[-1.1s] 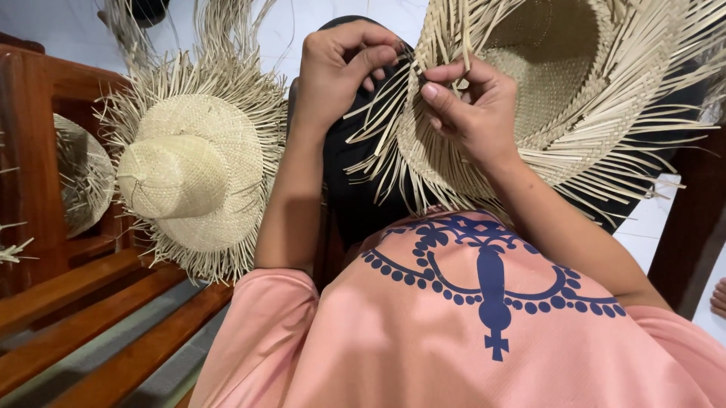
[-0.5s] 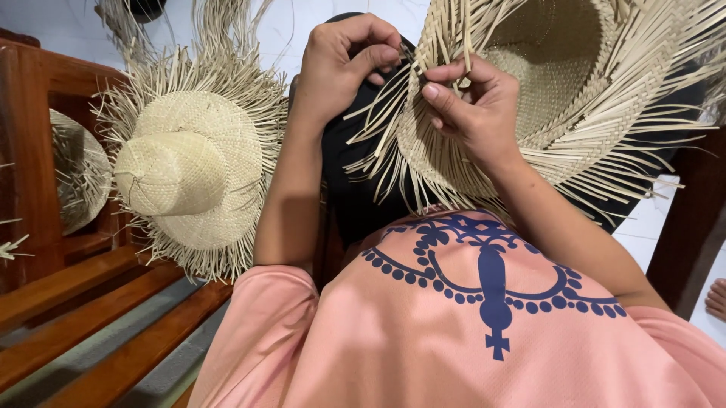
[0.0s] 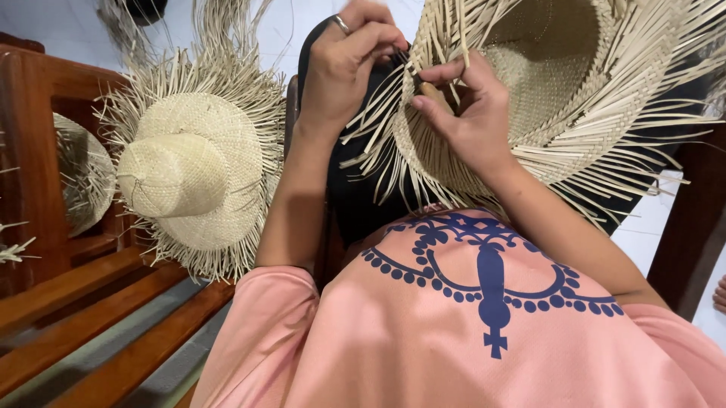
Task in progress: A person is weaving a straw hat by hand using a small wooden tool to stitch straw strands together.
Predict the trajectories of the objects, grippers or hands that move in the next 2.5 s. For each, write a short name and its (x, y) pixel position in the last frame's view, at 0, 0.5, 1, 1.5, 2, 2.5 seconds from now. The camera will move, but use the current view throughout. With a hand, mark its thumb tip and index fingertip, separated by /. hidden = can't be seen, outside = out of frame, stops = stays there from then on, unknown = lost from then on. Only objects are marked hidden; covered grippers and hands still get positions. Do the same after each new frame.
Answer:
left hand: (387, 39)/(402, 44) (408, 66)/(409, 65) (407, 62)/(412, 65) (405, 58)/(408, 47) (410, 58)/(413, 54) (412, 64)/(411, 55)
right hand: (413, 93)/(424, 78) (422, 90)/(425, 81) (428, 115)/(429, 82) (443, 141)/(439, 108) (443, 143)/(447, 106) (452, 121)/(468, 81)

